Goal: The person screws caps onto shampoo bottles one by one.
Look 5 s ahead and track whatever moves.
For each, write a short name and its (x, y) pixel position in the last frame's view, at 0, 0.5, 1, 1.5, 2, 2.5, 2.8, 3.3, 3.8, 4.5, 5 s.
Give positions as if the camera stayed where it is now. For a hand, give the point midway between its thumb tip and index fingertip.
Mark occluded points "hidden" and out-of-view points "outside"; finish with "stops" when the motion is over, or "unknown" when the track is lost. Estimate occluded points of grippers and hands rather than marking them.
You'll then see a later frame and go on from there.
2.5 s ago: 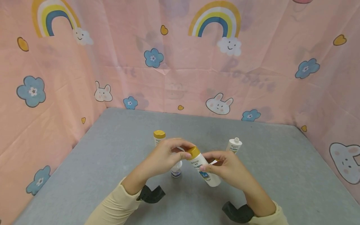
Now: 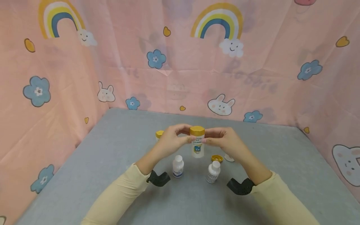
yellow bottle cap: (197, 131) (194, 135) stops
white shampoo bottle: (229, 158) (229, 158) (229, 158) (229, 158) (229, 158) (229, 158) (242, 149) (243, 149) (248, 143) (233, 141) (213, 151)
yellow bottle cap: (217, 159) (217, 159) (217, 159) (217, 159) (217, 159) (217, 159) (218, 158) (219, 158) (216, 143) (196, 144) (192, 144)
left hand: (201, 134) (197, 138) (198, 135) (220, 147) (225, 151) (225, 155) (223, 156) (225, 156) (220, 143) (202, 144) (196, 144)
right hand: (206, 137) (202, 139) (204, 139) (232, 133) (247, 139) (239, 147) (238, 147) (239, 146) (240, 141) (222, 143) (210, 152)

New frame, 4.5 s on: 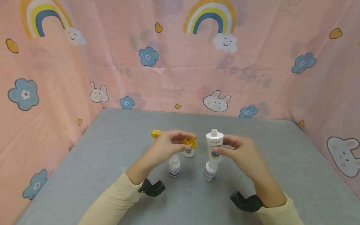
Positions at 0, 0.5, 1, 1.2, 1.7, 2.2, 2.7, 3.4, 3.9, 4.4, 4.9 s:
white shampoo bottle: (215, 147) (202, 156) (202, 163) (202, 165) stops
yellow bottle cap: (190, 143) (186, 143) (185, 146) (187, 148) (189, 154) stops
left hand: (197, 142) (191, 142) (191, 145) (193, 147) (195, 152) (196, 148) (197, 155) stops
right hand: (217, 141) (205, 150) (203, 159) (203, 160) (201, 163) stops

